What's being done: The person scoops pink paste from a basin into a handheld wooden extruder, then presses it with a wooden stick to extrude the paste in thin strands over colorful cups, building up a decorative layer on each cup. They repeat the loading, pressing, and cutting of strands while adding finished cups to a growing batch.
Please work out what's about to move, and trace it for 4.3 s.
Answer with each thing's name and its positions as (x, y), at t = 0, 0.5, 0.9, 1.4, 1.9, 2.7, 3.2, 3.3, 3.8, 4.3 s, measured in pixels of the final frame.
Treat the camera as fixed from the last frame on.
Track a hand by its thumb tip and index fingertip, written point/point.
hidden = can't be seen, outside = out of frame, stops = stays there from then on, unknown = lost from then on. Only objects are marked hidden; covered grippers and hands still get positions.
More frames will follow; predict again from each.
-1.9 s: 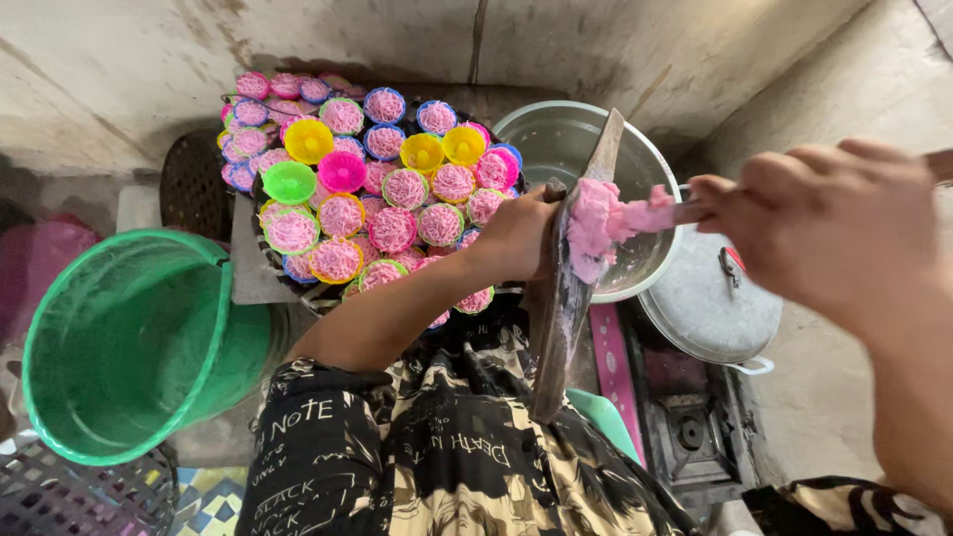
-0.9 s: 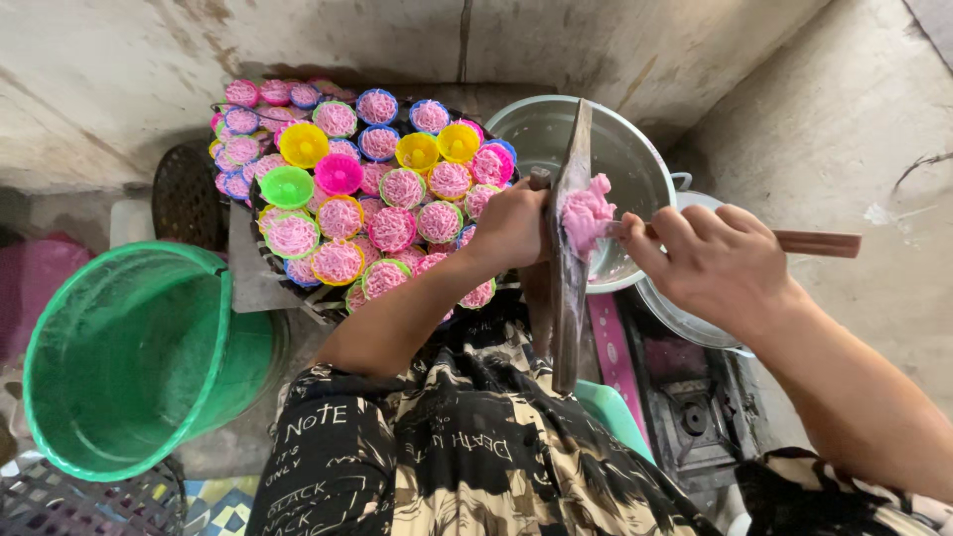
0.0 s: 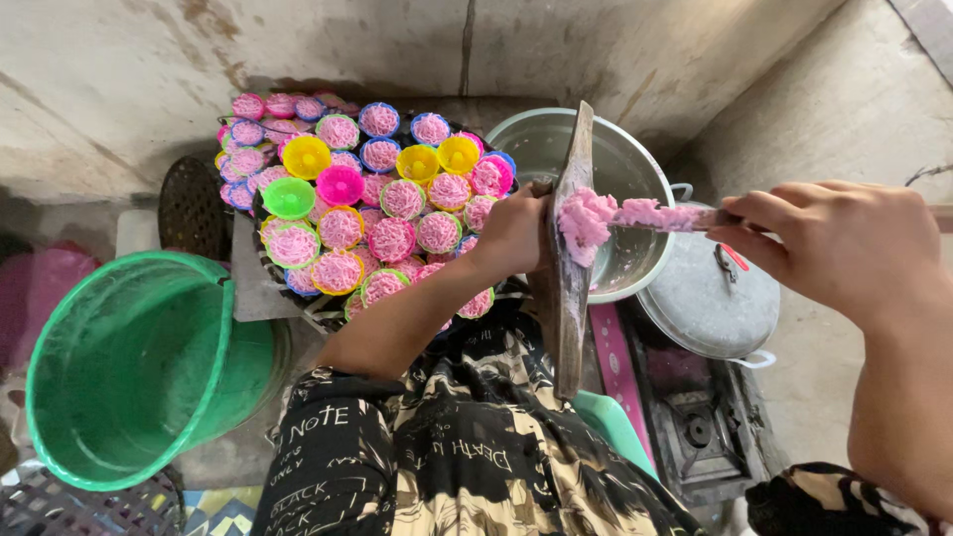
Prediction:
wooden extruder handle with metal barrel: (572, 238) (565, 240) (593, 217) (573, 204) (559, 204) (364, 160) (386, 267) (375, 271) (343, 263) (390, 250)
wooden handle with white plunger: (542, 298) (533, 290) (569, 275) (560, 265) (574, 270) (542, 262) (474, 196) (455, 200) (426, 178) (419, 210)
wooden-handled spatula: (744, 219) (701, 234) (665, 196) (671, 241) (652, 239) hidden hidden hidden hidden hidden
left hand: (557, 232)/(558, 206) (553, 236)/(554, 214) (579, 212)/(573, 194) (565, 207)/(559, 189) (550, 205)/(548, 186) (435, 205)/(433, 169) (410, 298)/(400, 232) (406, 292)/(379, 223) (350, 291)/(328, 257) (399, 300)/(376, 279)
right hand: (720, 230)/(750, 213) (652, 232)/(645, 223) (679, 212)/(686, 206) (657, 241)/(677, 242) (643, 248)/(661, 243) (558, 276)/(530, 255) (520, 194)/(452, 205) (490, 197)/(433, 206) (436, 246)/(431, 112) (449, 296)/(429, 197)

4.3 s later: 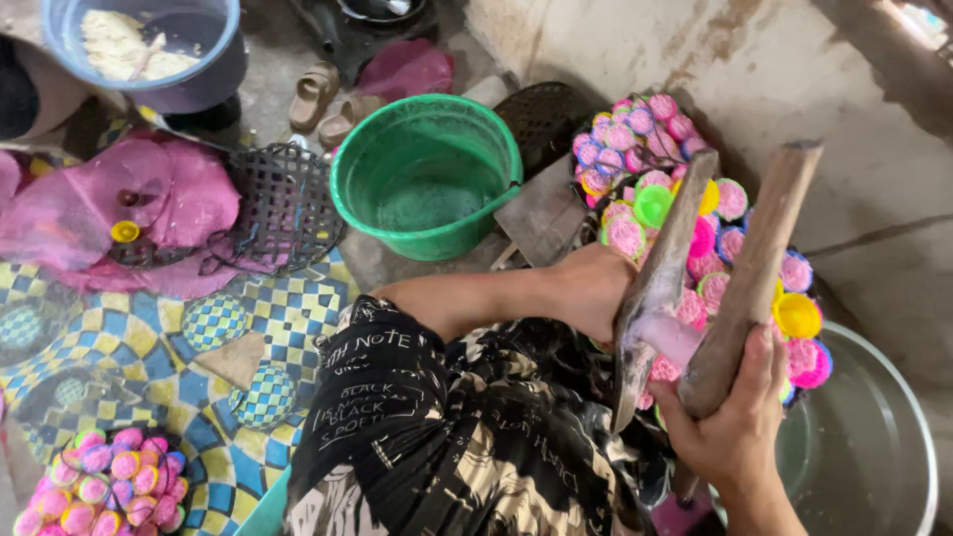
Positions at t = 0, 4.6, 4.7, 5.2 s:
wooden extruder handle with metal barrel: (651, 305) (902, 368) (937, 382) (950, 446)
wooden handle with white plunger: (730, 320) outside outside outside
left hand: (610, 339)/(614, 308) (935, 226)/(952, 232) (906, 330)/outside (937, 447)/(926, 416)
right hand: (654, 387)/(762, 328) outside/(870, 456) outside/(878, 448) outside

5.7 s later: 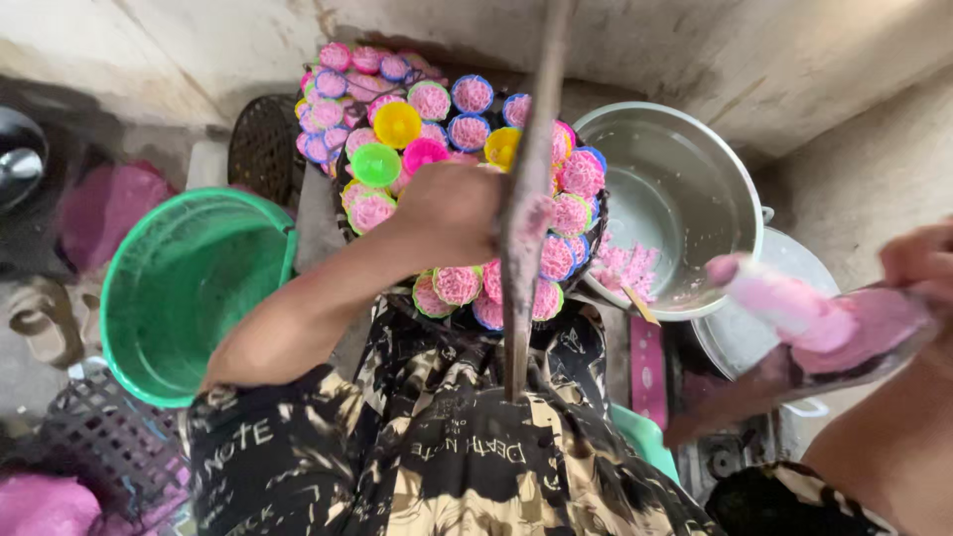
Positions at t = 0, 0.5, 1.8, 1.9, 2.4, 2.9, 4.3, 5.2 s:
wooden extruder handle with metal barrel: (527, 216) (464, 149) (587, 260) (587, 259) (564, 267) (559, 271) (644, 245) (670, 248)
wooden handle with white plunger: (841, 345) (680, 202) (631, 237) (632, 235) (615, 239) (613, 244) (589, 313) (616, 321)
wooden-handled spatula: (634, 298) (634, 298) (644, 278) (628, 281) (602, 286) (640, 304) (858, 305) (862, 328)
left hand: (509, 242)/(515, 220) (572, 174)/(555, 144) (607, 283)/(611, 219) (605, 280)/(612, 215) (580, 282)/(587, 218) (578, 267)/(573, 224) (628, 251)/(630, 223) (667, 262)/(665, 230)
right hand: (839, 284)/(859, 262) (694, 261)/(709, 215) (635, 285)/(622, 277) (618, 291)/(602, 284) (582, 286)/(571, 283) (635, 313)/(619, 306) (749, 276)/(742, 244) (738, 271)/(752, 261)

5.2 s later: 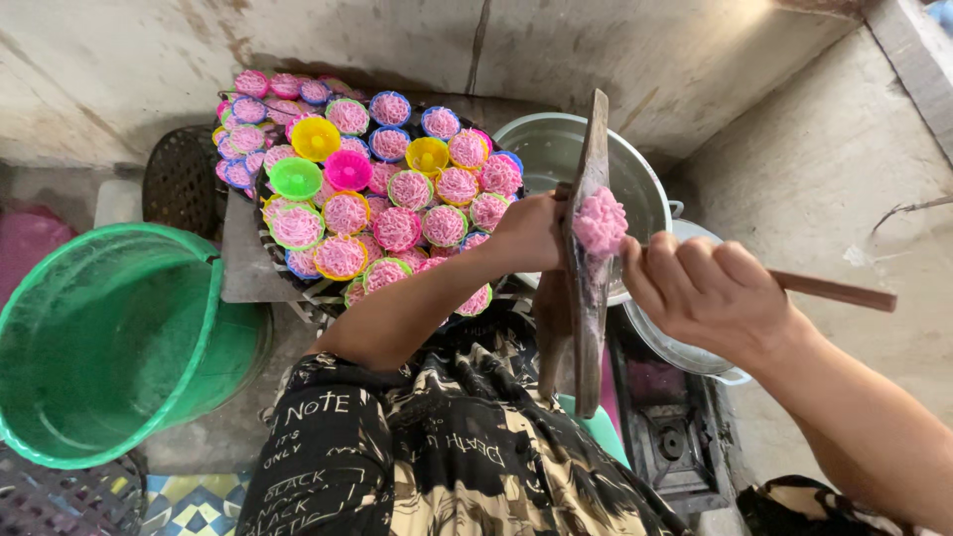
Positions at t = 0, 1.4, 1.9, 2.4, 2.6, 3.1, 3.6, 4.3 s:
wooden extruder handle with metal barrel: (590, 238) (560, 197) (550, 205) (534, 208) (523, 210) (374, 157) (369, 209) (446, 209)
wooden handle with white plunger: (551, 313) (546, 270) (555, 299) (545, 301) (535, 307) (489, 269) (536, 227) (508, 179)
wooden-handled spatula: (737, 274) (693, 242) (662, 249) (651, 239) (632, 254) (580, 285) hidden hidden
left hand: (589, 251)/(584, 223) (562, 207)/(556, 185) (544, 212)/(537, 199) (530, 220)/(529, 205) (526, 230)/(538, 204) (425, 188)/(427, 163) (393, 228)/(391, 144) (443, 243)/(432, 210)
right hand: (640, 243)/(649, 233) (679, 247)/(695, 241) (648, 255)/(661, 242) (645, 250)/(654, 239) (631, 265)/(637, 250) (587, 236)/(584, 224) (558, 219)/(516, 163) (491, 261)/(515, 158)

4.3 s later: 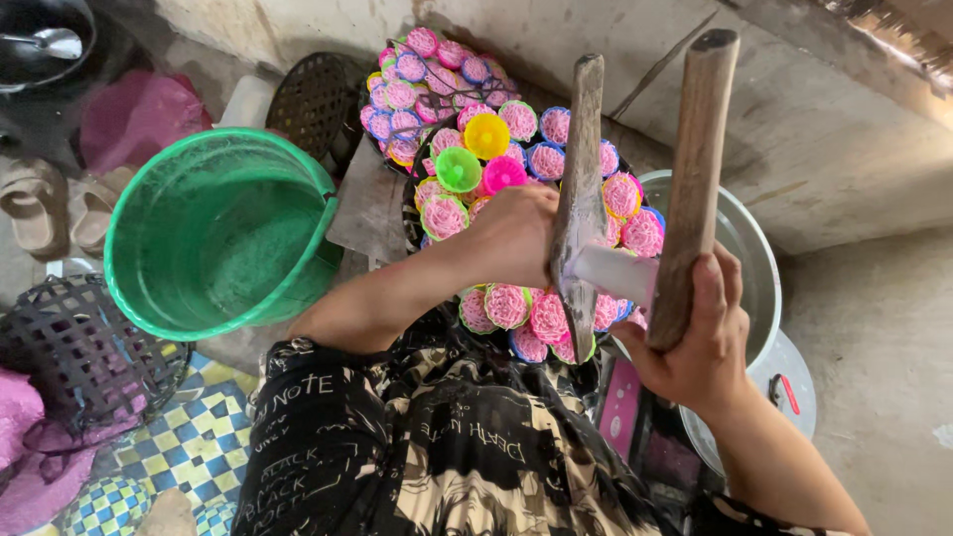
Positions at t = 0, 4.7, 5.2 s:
wooden extruder handle with metal barrel: (578, 246) (552, 171) (559, 167)
wooden handle with white plunger: (677, 261) (581, 160) (585, 159)
left hand: (560, 276)/(563, 241) (487, 3)/(502, 36) outside/(506, 44)
right hand: (613, 322)/(708, 255) (636, 218)/(627, 243) (633, 217)/(627, 245)

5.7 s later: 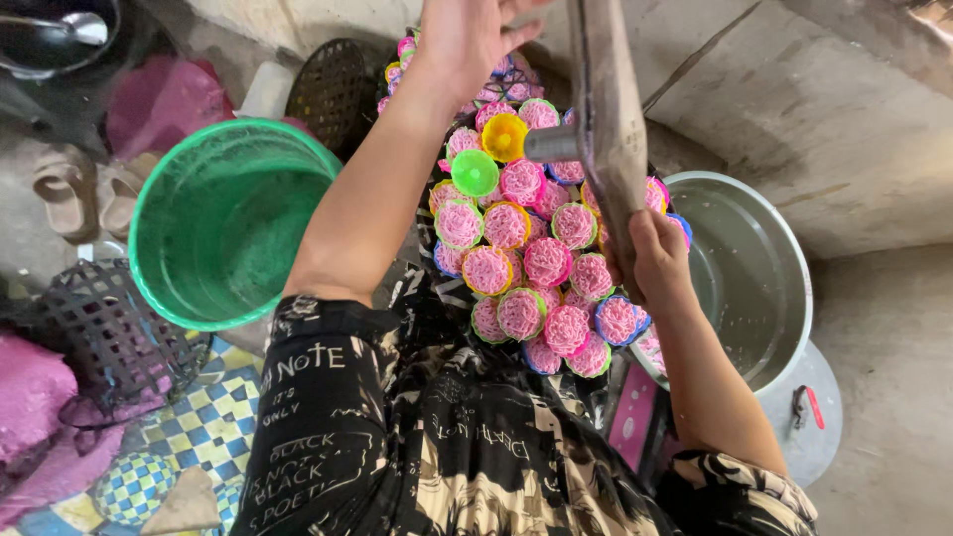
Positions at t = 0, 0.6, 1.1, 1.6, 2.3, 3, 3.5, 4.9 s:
wooden extruder handle with metal barrel: (585, 144) (707, 233) (619, 394) (425, 297) (146, 275) (177, 267) hidden (628, 329)
wooden handle with white plunger: (619, 141) (754, 223) (759, 425) (804, 447) (288, 267) (183, 216) (189, 220) (679, 312)
wooden-handled spatula: (669, 364) (669, 364) (669, 364) (669, 364) (667, 354) (672, 365) (685, 365) (612, 353)
left hand: outside (665, 213)/(669, 207) (575, 382)/(580, 370) (483, 318)/(486, 295) (259, 271)/(141, 293) (152, 237)/(119, 177) (150, 218)/(160, 158) (639, 345)/(669, 294)
right hand: (640, 213)/(618, 229) (785, 210)/(808, 159) (703, 411)/(813, 372) outside/(905, 527) (649, 349)/(658, 340) (684, 390)/(683, 384) (697, 380)/(693, 381) (619, 361)/(622, 369)

